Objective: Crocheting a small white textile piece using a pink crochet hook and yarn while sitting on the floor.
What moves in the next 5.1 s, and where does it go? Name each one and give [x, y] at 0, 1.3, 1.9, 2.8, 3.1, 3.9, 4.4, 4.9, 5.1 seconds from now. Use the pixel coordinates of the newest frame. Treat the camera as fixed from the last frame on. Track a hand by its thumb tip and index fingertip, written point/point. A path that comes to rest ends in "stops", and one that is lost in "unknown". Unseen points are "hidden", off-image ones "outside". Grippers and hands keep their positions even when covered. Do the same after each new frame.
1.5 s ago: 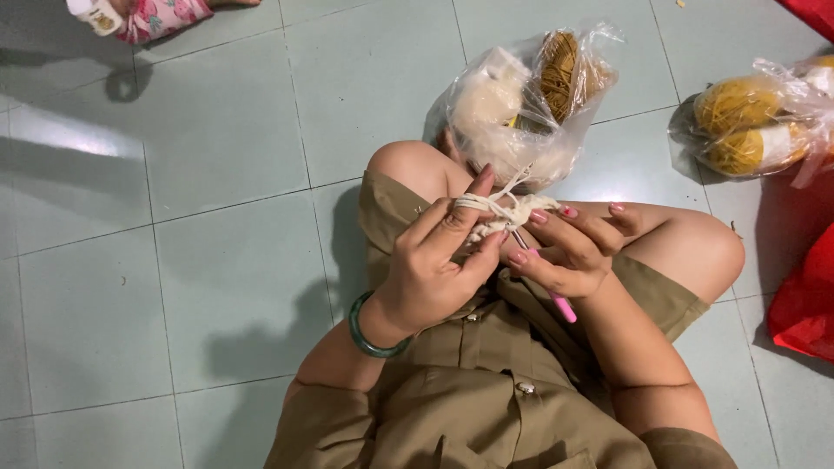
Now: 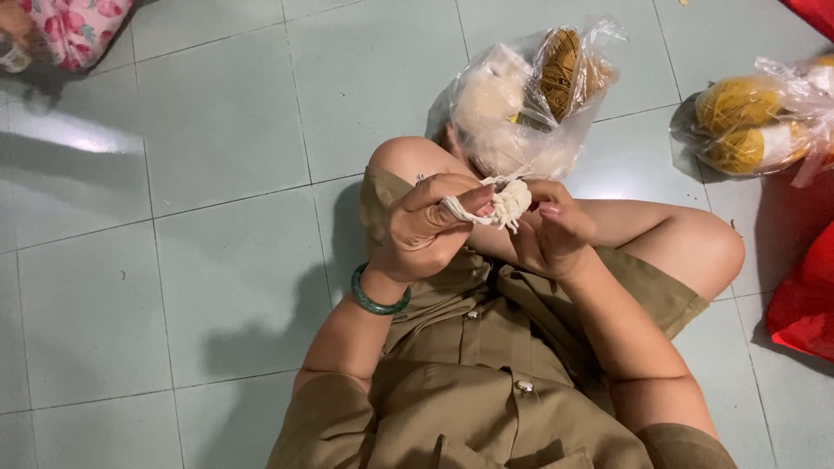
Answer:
white crochet piece with yarn: [509, 202] [491, 198] [504, 188] [495, 193] [501, 196] [509, 205] [496, 203] [507, 192] [511, 189]
pink crochet hook: [532, 215] [515, 226] hidden hidden [514, 219] [511, 231] [510, 221] stops
left hand: [488, 208]/[483, 200] [499, 204]/[494, 138] [517, 219]/[519, 204] [487, 216]/[493, 188] [492, 222]/[494, 198] [492, 218]/[493, 199] [485, 212]/[482, 195] [486, 202]/[491, 178] [486, 202]/[490, 179]
right hand: [509, 210]/[530, 199] [518, 208]/[528, 181] [521, 214]/[524, 200] [507, 213]/[500, 201] [500, 220]/[496, 221] [510, 221]/[512, 233] [507, 220]/[505, 220] stops

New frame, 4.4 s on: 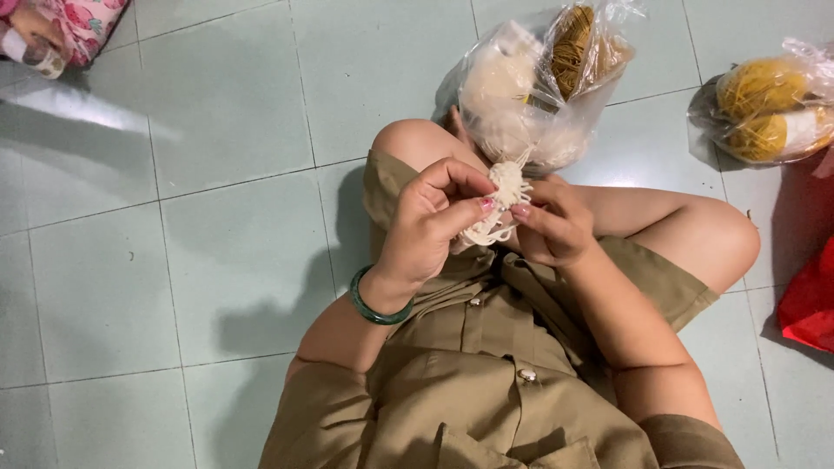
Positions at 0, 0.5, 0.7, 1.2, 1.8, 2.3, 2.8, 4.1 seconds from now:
white crochet piece with yarn: [503, 193] [515, 182] [520, 179] [517, 172] [500, 176] [521, 139] [510, 156] [508, 178]
pink crochet hook: [517, 212] [510, 212] [514, 210] [514, 197] [517, 187] [550, 172] [538, 187] [526, 195]
left hand: [492, 202]/[489, 184] [493, 192]/[499, 167] [493, 192]/[498, 168] [487, 189]/[501, 173] [494, 201]/[498, 157] [496, 211]/[487, 168] [520, 206]/[503, 153] [493, 200]/[487, 132]
right hand: [514, 211]/[512, 211] [508, 197]/[511, 205] [518, 201]/[516, 207] [514, 194]/[511, 197] [521, 201]/[520, 186] [538, 164]/[565, 115] [516, 188]/[522, 152] [512, 200]/[524, 169]

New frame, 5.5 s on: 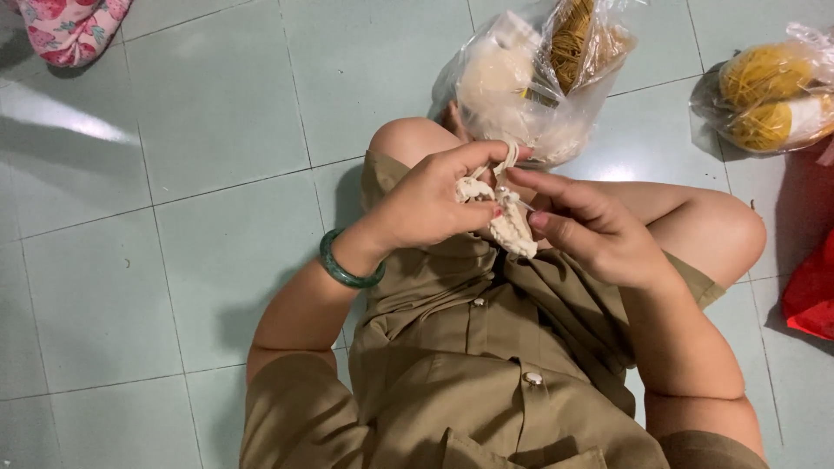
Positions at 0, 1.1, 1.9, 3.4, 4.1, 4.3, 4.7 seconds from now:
white crochet piece with yarn: [504, 216] [498, 208] [491, 214] [490, 216] [501, 209] [516, 192] [516, 176]
pink crochet hook: [532, 210] [541, 203] [545, 215] [512, 215] [516, 210] [517, 203] [532, 194]
left hand: [506, 209]/[527, 156] [503, 208]/[491, 116] [496, 211]/[519, 149] [475, 213]/[492, 187] [482, 211]/[500, 183] [493, 197]/[505, 183] [515, 195]/[509, 169]
right hand: [537, 221]/[514, 175] [538, 197]/[541, 187] [556, 222]/[540, 201] [542, 235]/[508, 206] [537, 231]/[504, 200] [536, 211]/[518, 206] [535, 197]/[538, 182]

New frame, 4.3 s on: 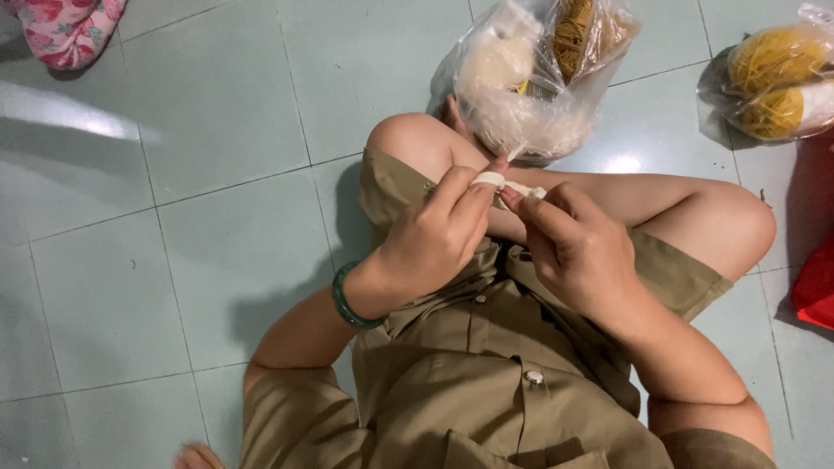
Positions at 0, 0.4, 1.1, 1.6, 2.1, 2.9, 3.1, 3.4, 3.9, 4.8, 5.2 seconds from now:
white crochet piece with yarn: [508, 191] [509, 175] [487, 200] [514, 219] [519, 209] [502, 209] [482, 214] [495, 221] [522, 229] [489, 215] [478, 198]
pink crochet hook: [511, 202] [527, 192] [516, 206] [537, 213] [540, 221] [545, 199] [542, 210] [544, 215] [541, 223] [518, 221] [508, 202]
left hand: [484, 198]/[497, 184] [508, 195]/[501, 169] [474, 207]/[490, 181] [514, 219]/[520, 181] [522, 197]/[535, 150] [507, 209]/[515, 153] [485, 210]/[509, 183] [493, 217]/[513, 195] [500, 222]/[518, 204] [480, 225]/[510, 196] [473, 210]/[487, 181]
right hand: [530, 210]/[512, 206] [529, 195]/[532, 180] [545, 211]/[513, 190] [543, 214]/[531, 166] [544, 206]/[538, 183] [550, 198]/[549, 202] [549, 208]/[553, 216] [553, 223]/[543, 201] [545, 231]/[533, 207] [561, 234]/[523, 212] [557, 227]/[513, 196]

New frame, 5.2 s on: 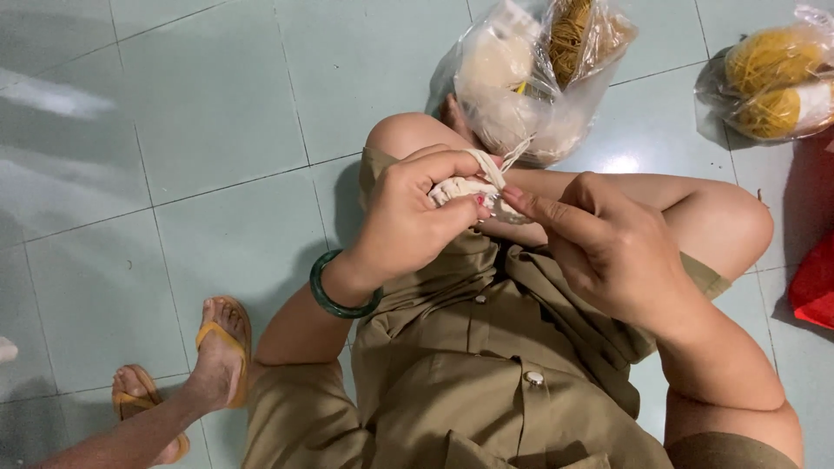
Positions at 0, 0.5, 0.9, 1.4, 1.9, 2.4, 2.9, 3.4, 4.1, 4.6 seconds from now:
white crochet piece with yarn: [480, 195] [488, 197] [497, 204] [535, 177] [523, 191] [532, 207] [519, 178] [526, 171] [513, 199] [505, 213]
pink crochet hook: [509, 201] [510, 197] [512, 209] [530, 192] [536, 214] [546, 226] [522, 209] [541, 178] [526, 192] [528, 203]
left hand: [474, 208]/[490, 179] [483, 211]/[494, 181] [482, 218]/[504, 190] [501, 199]/[513, 158] [531, 210]/[522, 195] [536, 234]/[538, 249] [499, 195]/[500, 195] [521, 213]/[505, 173] [521, 229]/[492, 137] [500, 237]/[499, 150]
right hand: [559, 226]/[515, 194] [550, 224]/[516, 193] [550, 233]/[522, 210] [552, 213]/[532, 188] [538, 211]/[544, 195] [548, 234]/[557, 221] [520, 209]/[543, 193] [534, 176]/[550, 160] [523, 191]/[527, 183] [540, 211]/[527, 199]

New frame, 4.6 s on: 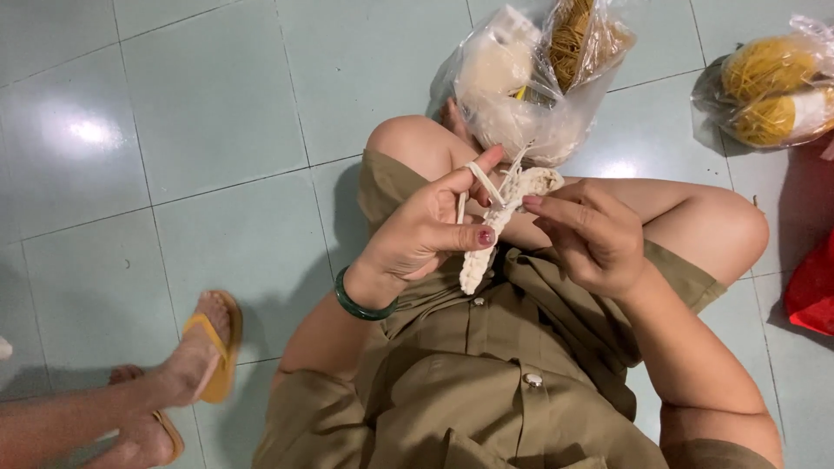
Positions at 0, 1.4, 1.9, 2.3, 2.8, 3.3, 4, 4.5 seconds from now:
white crochet piece with yarn: [504, 215] [508, 222] [527, 222] [652, 277] [606, 243] [579, 249] [576, 219] [573, 223]
pink crochet hook: [526, 206] [544, 221] [556, 220] [709, 265] [636, 236] [596, 246] [592, 207] [601, 213]
left hand: [499, 239]/[498, 153] [512, 227]/[514, 181] [514, 231]/[525, 192] [452, 331]/[474, 293] [519, 285]/[629, 211] [545, 259]/[599, 228] [580, 192]/[605, 175] [576, 217]/[578, 172]
right hand: [539, 214]/[526, 202] [552, 229]/[528, 208] [576, 232]/[548, 206] [724, 266]/[682, 246] [667, 256]/[635, 224] [641, 266]/[588, 241] [595, 215]/[590, 187] [592, 214]/[602, 202]

